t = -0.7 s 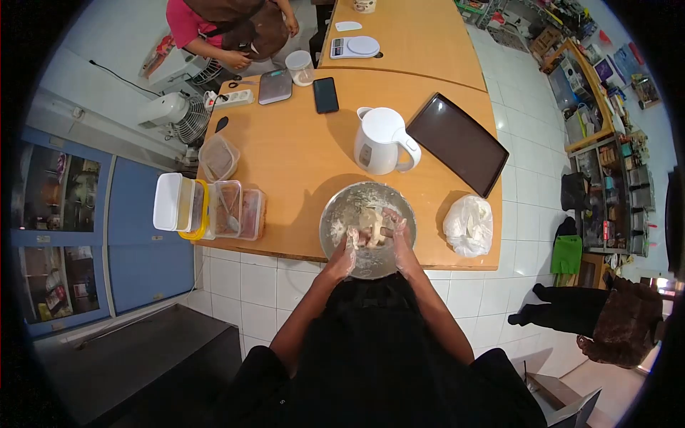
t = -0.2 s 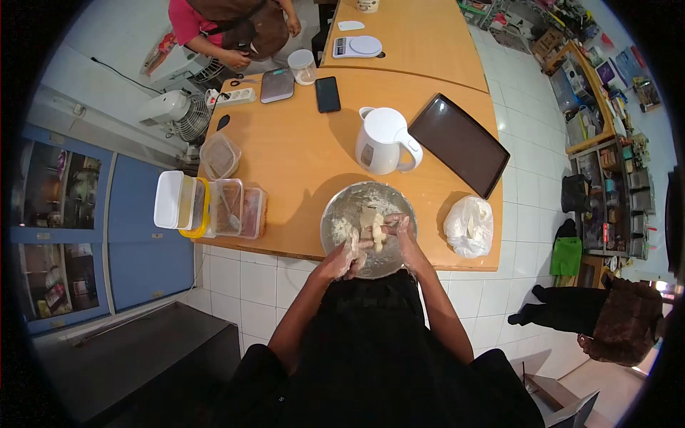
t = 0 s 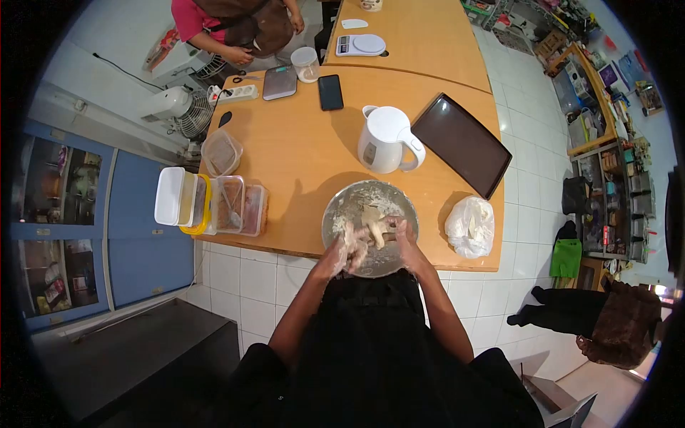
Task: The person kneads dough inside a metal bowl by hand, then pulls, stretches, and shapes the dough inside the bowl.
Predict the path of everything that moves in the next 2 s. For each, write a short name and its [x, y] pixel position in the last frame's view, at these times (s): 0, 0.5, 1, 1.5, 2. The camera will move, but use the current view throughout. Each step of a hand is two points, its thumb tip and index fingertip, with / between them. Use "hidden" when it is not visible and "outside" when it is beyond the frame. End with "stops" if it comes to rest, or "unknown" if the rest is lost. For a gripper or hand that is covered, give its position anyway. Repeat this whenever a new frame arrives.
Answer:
left hand: [344, 222]/[379, 234] [351, 217]/[369, 231] [358, 229]/[366, 237] stops
right hand: [399, 221]/[385, 218] [404, 220]/[379, 213] [406, 224]/[380, 232] [413, 216]/[382, 209] [413, 213]/[378, 209]

